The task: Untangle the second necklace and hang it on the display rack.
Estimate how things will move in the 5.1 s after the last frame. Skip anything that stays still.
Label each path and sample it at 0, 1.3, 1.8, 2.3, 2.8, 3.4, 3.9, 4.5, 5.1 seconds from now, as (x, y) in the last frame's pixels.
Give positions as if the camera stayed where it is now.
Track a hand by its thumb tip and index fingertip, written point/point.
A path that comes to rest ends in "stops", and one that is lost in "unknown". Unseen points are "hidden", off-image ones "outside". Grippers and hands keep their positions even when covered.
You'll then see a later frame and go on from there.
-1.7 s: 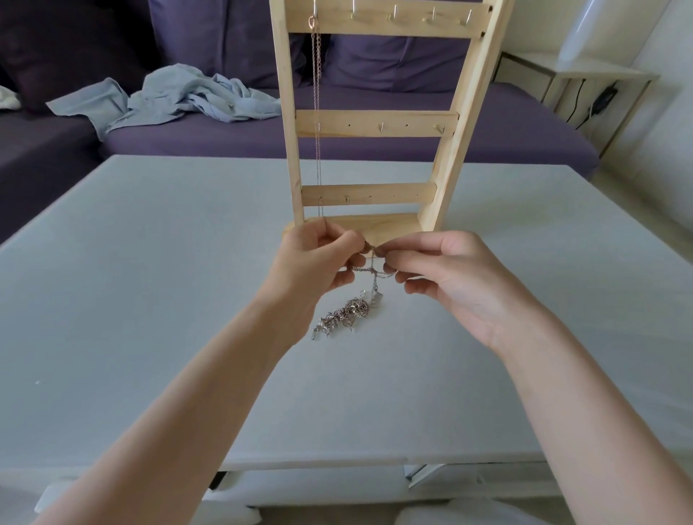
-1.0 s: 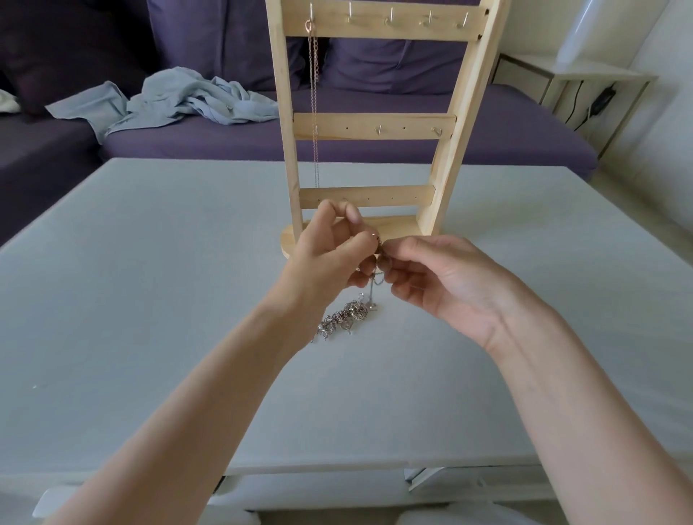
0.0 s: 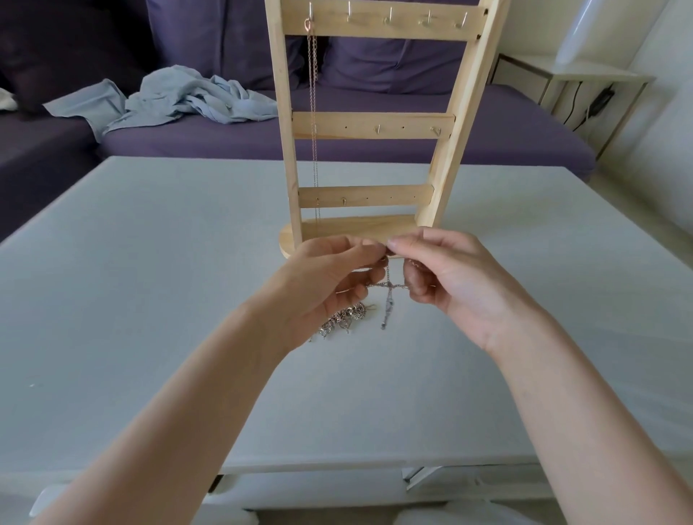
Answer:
thin silver chain necklace with pendant: (389, 287) (381, 296) (371, 273) (371, 282) (391, 275) (395, 277) (382, 256) (394, 266) (378, 272)
left hand: (386, 248)/(386, 252) (387, 269)/(388, 264) (371, 231)/(370, 242) (376, 238)/(379, 247) (390, 248)/(386, 246) (357, 234)/(365, 236) (361, 227)/(367, 188) (385, 274)/(415, 221) (384, 250)/(404, 220)
right hand: (387, 243)/(387, 254) (393, 246)/(400, 253) (377, 258)/(375, 270) (368, 279)/(372, 280) (390, 246)/(398, 247) (403, 242)/(407, 243) (410, 258)/(408, 255) (386, 248)/(379, 251) (387, 252)/(389, 245)

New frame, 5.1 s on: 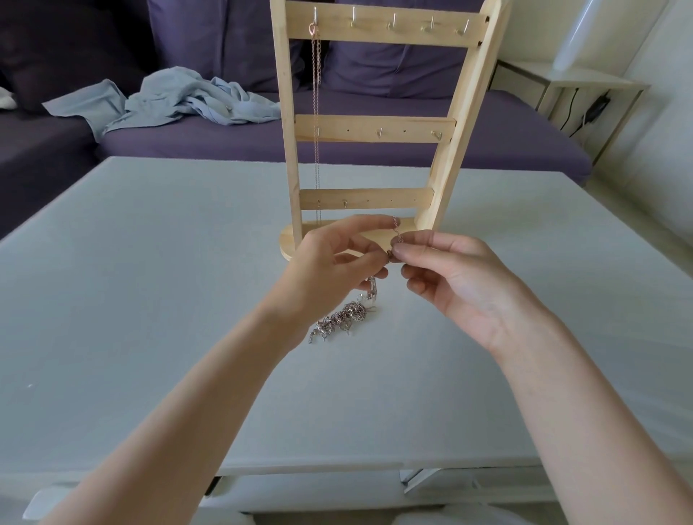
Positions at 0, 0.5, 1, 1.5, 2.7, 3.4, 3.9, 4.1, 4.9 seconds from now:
thin silver chain necklace with pendant: (379, 274) (388, 278) (387, 289) (380, 279) (380, 358) (393, 364) (385, 296) (378, 284) (384, 271)
left hand: (386, 252)/(406, 222) (392, 256)/(384, 231) (386, 264)/(374, 219) (379, 248)/(363, 215) (369, 270)/(375, 246) (375, 343)/(380, 313) (349, 253)/(351, 247) (347, 253)/(350, 244) (377, 263)/(377, 256)
right hand: (388, 254)/(390, 247) (387, 252)/(389, 248) (383, 257)/(385, 255) (383, 245)/(382, 243) (379, 277)/(388, 255) (386, 347)/(393, 338) (393, 273)/(395, 272) (392, 255)/(399, 252) (391, 255)/(392, 257)

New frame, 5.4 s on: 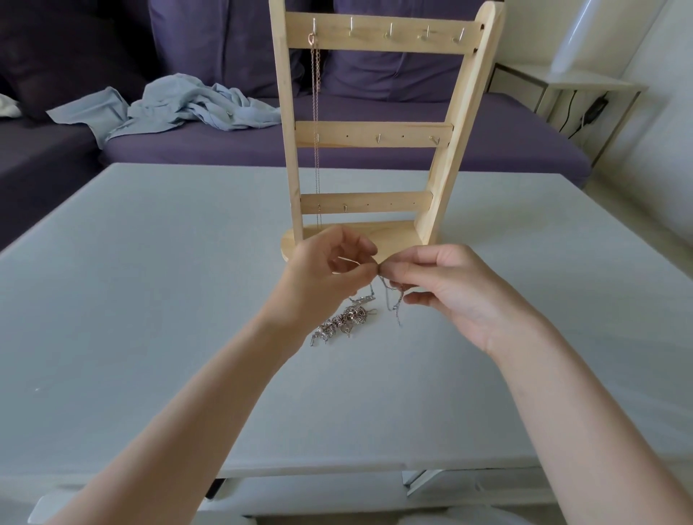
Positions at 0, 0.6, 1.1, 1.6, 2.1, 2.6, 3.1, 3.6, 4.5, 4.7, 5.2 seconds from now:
left hand: (374, 266)/(377, 255) (371, 265)/(375, 247) (374, 267)/(378, 250) (375, 251)/(383, 235) (378, 267)/(384, 246) (379, 272)/(374, 254) (396, 280)/(373, 249) (370, 266)/(361, 248) (369, 255)/(361, 229) (380, 259)/(369, 232) (386, 257)/(374, 240)
right hand: (374, 271)/(375, 271) (381, 264)/(382, 258) (382, 259)/(383, 259) (380, 258)/(381, 263) (382, 268)/(377, 273) (378, 274)/(380, 278) (384, 269)/(388, 275) (375, 275)/(388, 272) (377, 262)/(384, 248) (379, 262)/(385, 244) (382, 267)/(387, 244)

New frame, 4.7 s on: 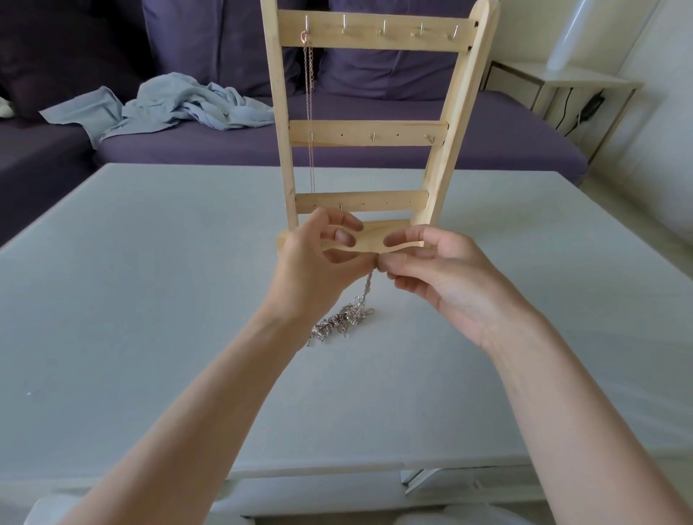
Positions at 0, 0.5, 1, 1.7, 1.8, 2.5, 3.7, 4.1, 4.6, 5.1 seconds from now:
thin silver chain necklace with pendant: (368, 281) (376, 287) (392, 316) (386, 311) (384, 292) (380, 293) (380, 293) (376, 298) (384, 288) (382, 307)
left hand: (375, 259)/(364, 232) (382, 257)/(369, 240) (395, 288)/(386, 262) (386, 277)/(373, 256) (383, 271)/(372, 253) (374, 262)/(374, 251) (386, 287)/(390, 282) (368, 279)/(373, 285) (385, 272)/(374, 255) (388, 288)/(380, 268)
right hand: (374, 263)/(381, 244) (378, 267)/(382, 245) (396, 287)/(395, 266) (387, 280)/(390, 263) (388, 278)/(381, 270) (381, 271)/(379, 279) (383, 264)/(393, 253) (381, 280)/(384, 264) (380, 267)/(384, 253) (379, 272)/(380, 251)

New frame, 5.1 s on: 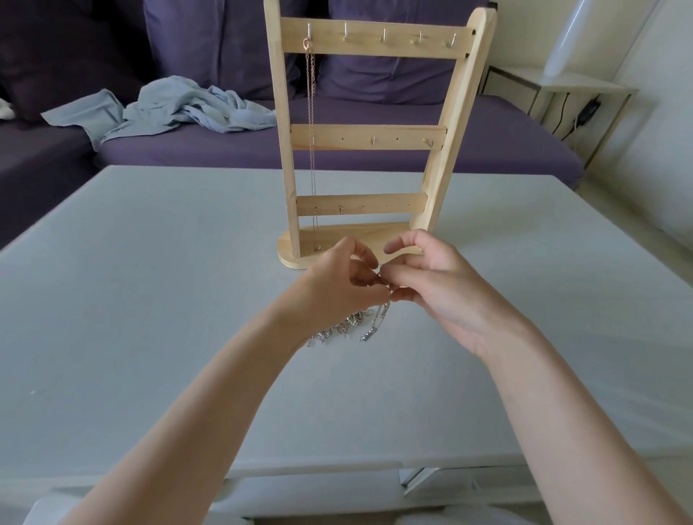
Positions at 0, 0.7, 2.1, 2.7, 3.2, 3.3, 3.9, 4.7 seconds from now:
thin silver chain necklace with pendant: (381, 307) (379, 281) (382, 280) (366, 286) (388, 287) (385, 292) stops
left hand: (387, 289)/(378, 269) (381, 271)/(373, 255) (368, 258)/(378, 265) (369, 261)/(379, 269) (384, 275)/(379, 257) (382, 271)/(375, 254) (387, 276)/(380, 256) (388, 277)/(382, 293)
right hand: (378, 273)/(379, 252) (392, 249)/(397, 240) (379, 269)/(388, 240) (372, 274)/(377, 255) (392, 268)/(382, 276) (392, 268)/(379, 279) (381, 285)/(398, 295) (389, 288)/(389, 293)

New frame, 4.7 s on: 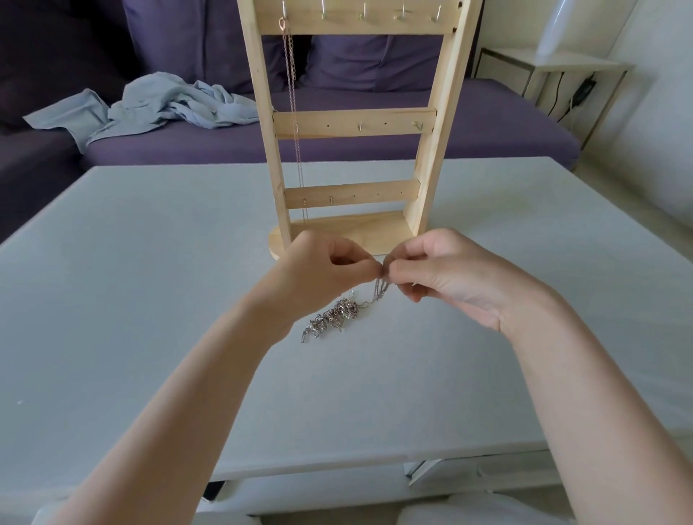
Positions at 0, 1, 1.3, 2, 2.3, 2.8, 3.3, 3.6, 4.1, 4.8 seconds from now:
thin silver chain necklace with pendant: (380, 284) (384, 266) (385, 259) (383, 266) (378, 274) (382, 273) (386, 253) (377, 236) (367, 233) (367, 262)
left hand: (380, 267)/(375, 283) (366, 243)/(373, 253) (365, 240)/(377, 248) (382, 257)/(373, 259) (379, 259)/(371, 255) (380, 266)/(372, 252) (378, 266)/(383, 268) (371, 244)/(366, 243) (352, 234)/(348, 230) (355, 250)/(358, 251)
right hand: (382, 278)/(382, 284) (391, 265)/(390, 281) (392, 259)/(391, 279) (389, 265)/(383, 281) (374, 258)/(377, 276) (378, 249)/(379, 263) (386, 236)/(403, 250) (391, 220)/(405, 232) (379, 226)/(393, 235) (373, 257)/(359, 265)

